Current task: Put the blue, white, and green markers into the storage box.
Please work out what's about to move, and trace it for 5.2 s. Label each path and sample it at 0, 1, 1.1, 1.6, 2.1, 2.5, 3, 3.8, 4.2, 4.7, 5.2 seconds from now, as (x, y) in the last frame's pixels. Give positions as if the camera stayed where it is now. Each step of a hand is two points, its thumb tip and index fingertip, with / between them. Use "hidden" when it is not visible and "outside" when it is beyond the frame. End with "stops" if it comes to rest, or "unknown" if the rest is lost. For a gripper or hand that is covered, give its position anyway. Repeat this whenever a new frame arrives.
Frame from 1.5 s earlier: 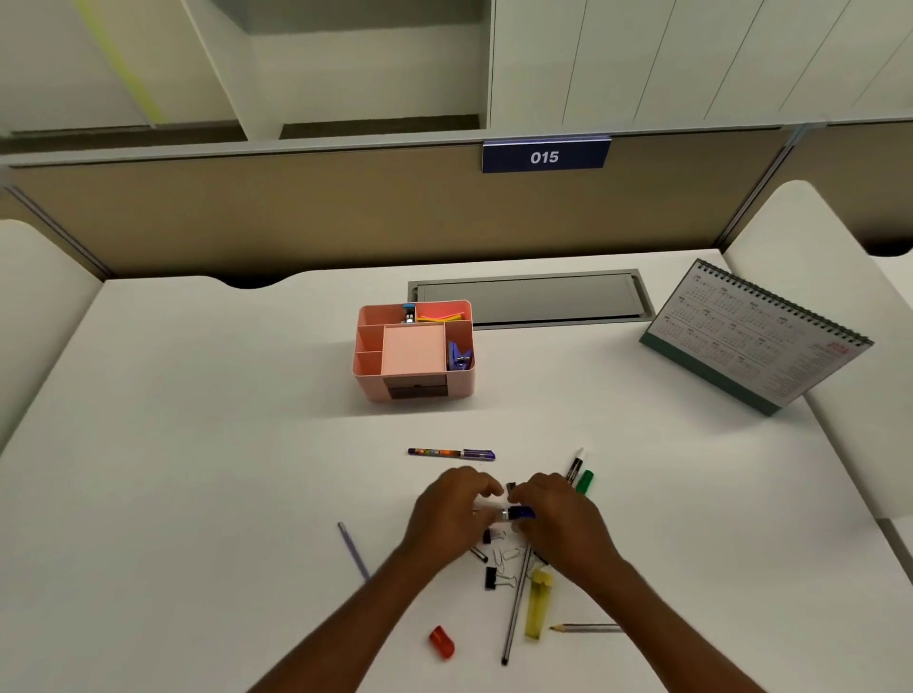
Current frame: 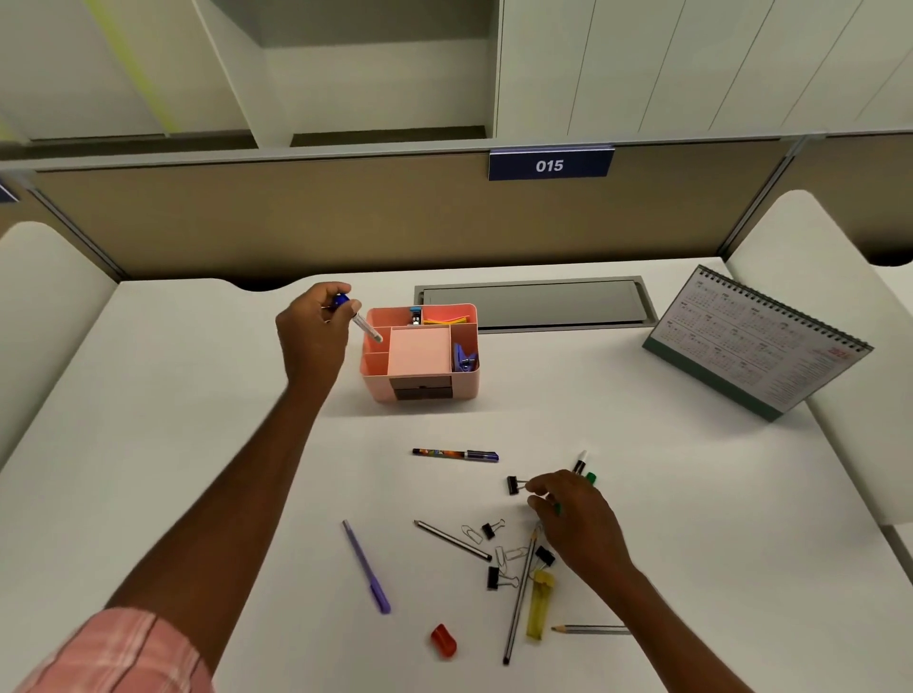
blue-capped white marker: (358, 319) (370, 334) (371, 333) stops
green-capped white marker: (573, 474) (566, 495) (568, 494) (538, 460) (494, 448) (395, 386) (358, 323) (378, 329) stops
green-capped marker with dark label: (588, 480) (588, 480) (588, 480) (588, 480) (588, 480) (610, 514) (625, 537) (598, 509) (557, 452) (501, 435) (459, 424)
left hand: (353, 304)/(345, 293) (369, 328)/(356, 316) (370, 328)/(354, 313) (427, 375)/(425, 363) (471, 455)/(470, 446) (375, 376)/(371, 366) (345, 306)/(333, 301) (370, 316)/(365, 309) (403, 324)/(396, 315) (492, 413)/(493, 406) (459, 426)/(463, 421)
right hand: (533, 499)/(528, 488) (564, 451)/(589, 455) (571, 450)/(587, 451) (547, 419)/(552, 414) (544, 440)/(546, 436) (628, 557)/(591, 527) (651, 600)/(605, 563) (602, 561)/(577, 527) (558, 472)/(549, 455) (504, 441)/(504, 432) (500, 409)/(499, 394)

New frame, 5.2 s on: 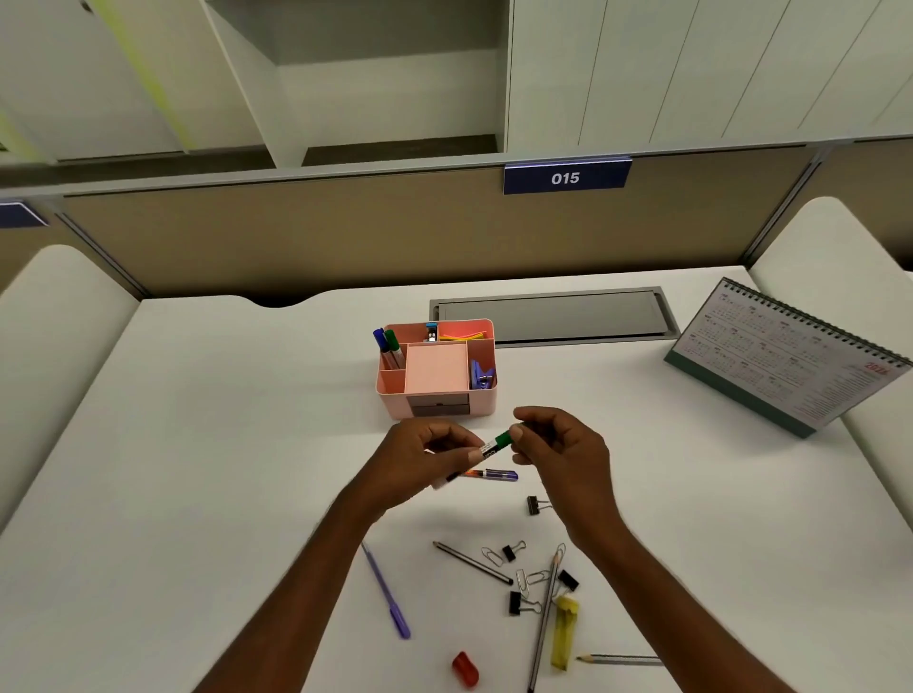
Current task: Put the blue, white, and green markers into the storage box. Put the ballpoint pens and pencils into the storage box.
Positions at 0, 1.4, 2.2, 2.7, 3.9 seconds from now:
green-capped marker with dark label: (481, 454) (376, 345) (384, 352) stops
multicolored ballpoint pen: (479, 473) (479, 473) (479, 473) (490, 466) (511, 431)
left hand: (479, 449)/(482, 443) (372, 333)/(360, 329) (377, 351)/(367, 348) (488, 468)/(486, 456) (497, 442)/(494, 424)
right hand: (520, 431)/(519, 415) (559, 498)/(552, 486) (566, 500)/(559, 488) (561, 512)/(555, 503) (531, 427)/(531, 410)

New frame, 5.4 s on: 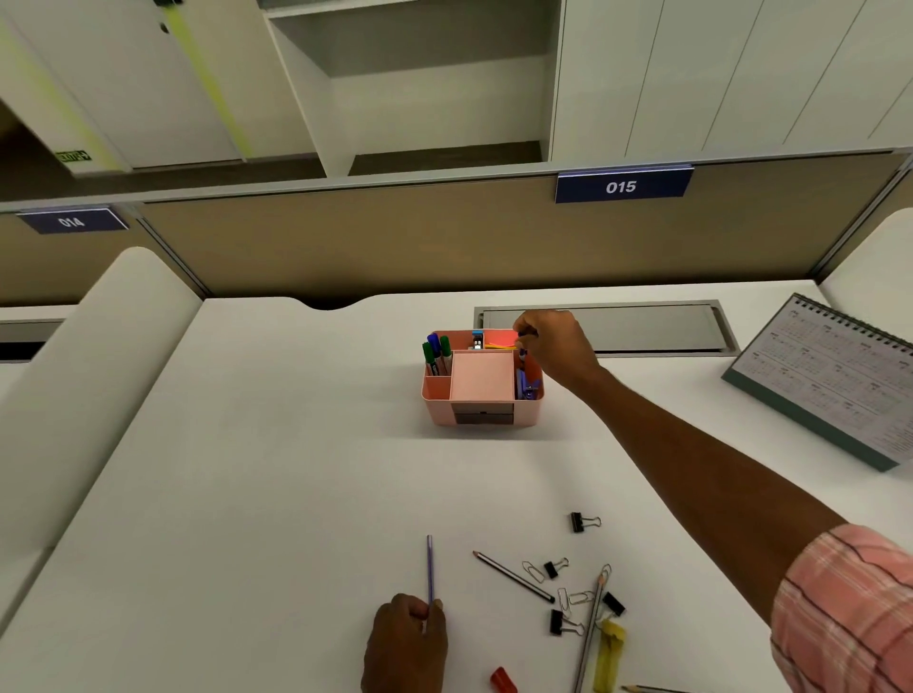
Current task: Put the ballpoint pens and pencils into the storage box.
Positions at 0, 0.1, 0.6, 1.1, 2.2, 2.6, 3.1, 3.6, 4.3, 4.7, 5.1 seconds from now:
purple ballpoint pen: (431, 583) (431, 583) (435, 567) (493, 487) (535, 342) (526, 351) stops
short striped pencil: (514, 576) (514, 576) (514, 576) (514, 576) (514, 576) (514, 576) (516, 577) (519, 581) (483, 529) (522, 541) (516, 533)
left hand: (435, 598)/(428, 613) (436, 599)/(429, 615) (439, 586)/(439, 603) (499, 493)/(509, 489) (512, 577)/(513, 541) (514, 605)/(513, 557) (506, 595)/(507, 555) (502, 585)/(509, 565) (474, 552)/(481, 542) (522, 553)/(528, 548) (478, 522)/(486, 514)
right hand: (524, 334)/(522, 332) (521, 334)/(522, 325) (517, 338)/(523, 324) (493, 487)/(494, 465) (544, 324)/(539, 311) (530, 332)/(528, 334) (525, 335)/(527, 330) (533, 338)/(536, 337) (552, 477)/(546, 474) (523, 525)/(519, 500) (551, 540)/(552, 529)

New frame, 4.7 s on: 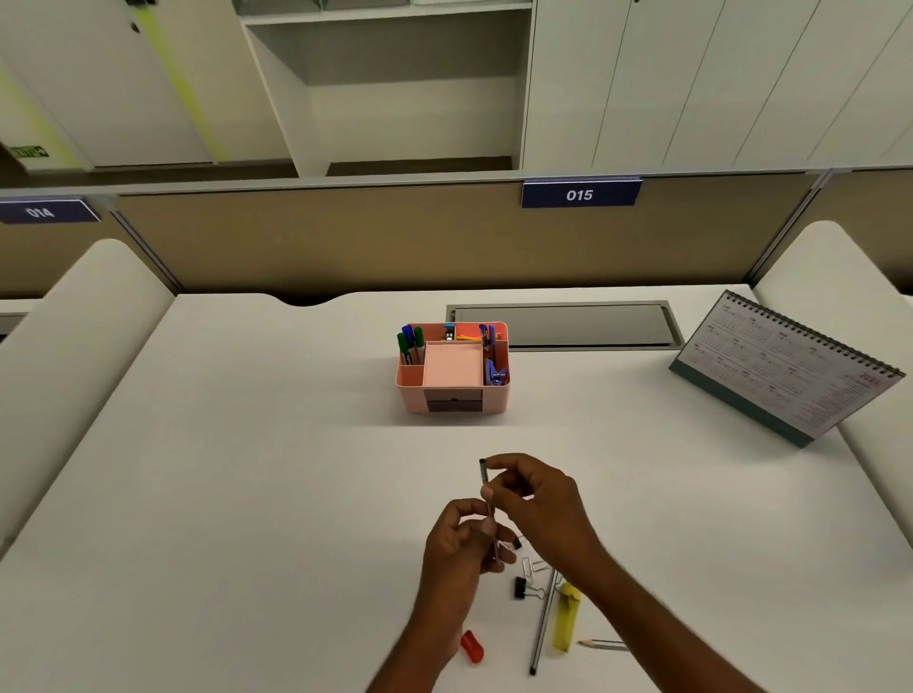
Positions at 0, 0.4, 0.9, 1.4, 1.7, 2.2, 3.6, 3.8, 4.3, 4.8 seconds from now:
short striped pencil: (488, 500) (482, 491) (435, 410) (396, 356) (402, 367) stops
long striped pencil: (545, 613) (545, 613) (545, 613) (555, 614) (559, 610) (561, 601) (521, 518) (482, 450) (395, 360) (398, 367)
left hand: (488, 517)/(494, 513) (448, 487)/(456, 482) (402, 408)/(397, 402) (383, 338)/(380, 340) (392, 345)/(390, 348) (400, 351)/(398, 350) (512, 478)/(518, 466) (462, 422)/(467, 418) (375, 344)/(371, 343) (387, 348)/(379, 348)
right hand: (489, 489)/(486, 467) (514, 502)/(516, 494) (567, 536)/(584, 553) (562, 535)/(578, 538) (569, 538)/(577, 541) (569, 536)/(580, 548) (552, 506)/(555, 510) (553, 570)/(557, 568) (605, 670)/(605, 631) (627, 681)/(625, 657)

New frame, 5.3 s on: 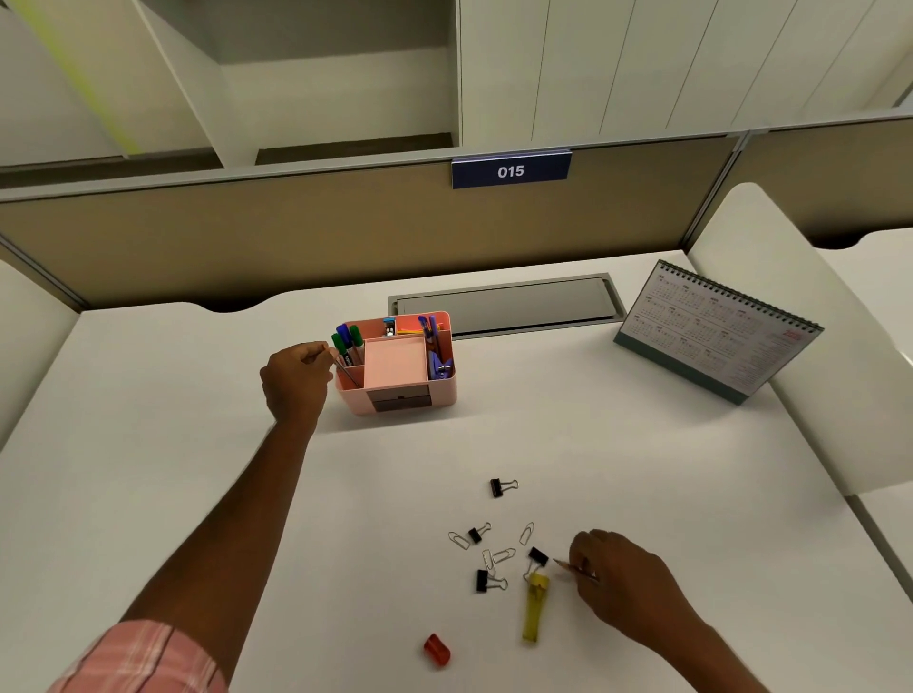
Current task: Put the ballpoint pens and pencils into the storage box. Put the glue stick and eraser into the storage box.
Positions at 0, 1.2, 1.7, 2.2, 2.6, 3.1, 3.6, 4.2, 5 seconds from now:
gray striped pencil: (579, 572) (511, 522) (371, 389) (334, 371) (339, 375) (339, 371) (338, 364) stops
yellow glue stick: (535, 607) (535, 607) (535, 607) (535, 607) (535, 607) (535, 607) (535, 607) (535, 607) (515, 613)
left hand: (327, 349)/(320, 349) (470, 474)/(473, 468) (326, 380)/(321, 374) (313, 349)/(308, 353) (321, 360)/(316, 368) (322, 356)/(315, 360) (339, 404)/(327, 397) (394, 501)/(397, 490) (468, 557)/(470, 557)
right hand: (581, 577)/(582, 571) (489, 485)/(490, 481) (526, 509)/(525, 508) (536, 519)/(532, 518) (526, 525)/(525, 524) (517, 545)/(511, 542) (447, 676)/(420, 609) outside/(444, 645) (497, 656)/(497, 583)

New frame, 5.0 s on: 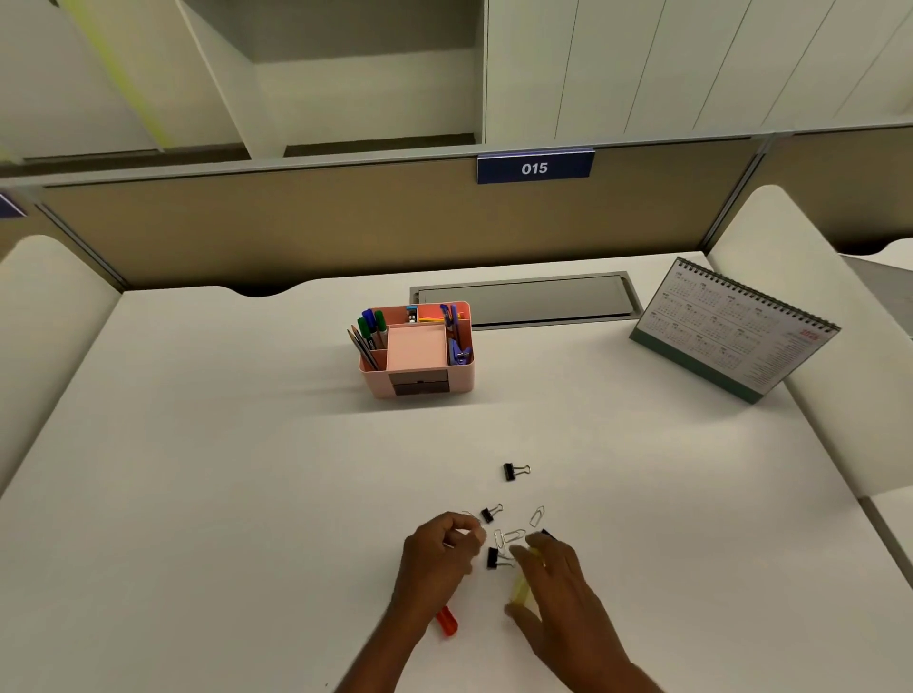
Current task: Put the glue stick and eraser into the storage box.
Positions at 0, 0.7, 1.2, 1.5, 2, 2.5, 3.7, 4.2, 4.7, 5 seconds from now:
yellow glue stick: (524, 586) (439, 432) (415, 352) (407, 338) (405, 332) stops
small red eraser: (447, 622) (447, 622) (447, 622) (447, 622) (447, 622) (447, 622) (449, 618) (450, 603) (447, 479) (433, 398)
left hand: (480, 531)/(482, 531) (420, 419)/(427, 412) (396, 357)/(386, 345) (394, 350)/(382, 334) (405, 344)/(389, 329) (407, 336)/(392, 325) (463, 618)/(447, 571) (466, 604)/(452, 587) (433, 478)/(444, 472) (421, 414)/(419, 402)
right hand: (505, 625)/(507, 558) (444, 453)/(441, 424) (425, 363)/(423, 340) (421, 351)/(415, 328) (418, 339)/(415, 316) (415, 340)/(414, 315) (492, 533)/(485, 519) (491, 569)/(475, 557) (454, 482)/(440, 467) (434, 397)/(428, 384)

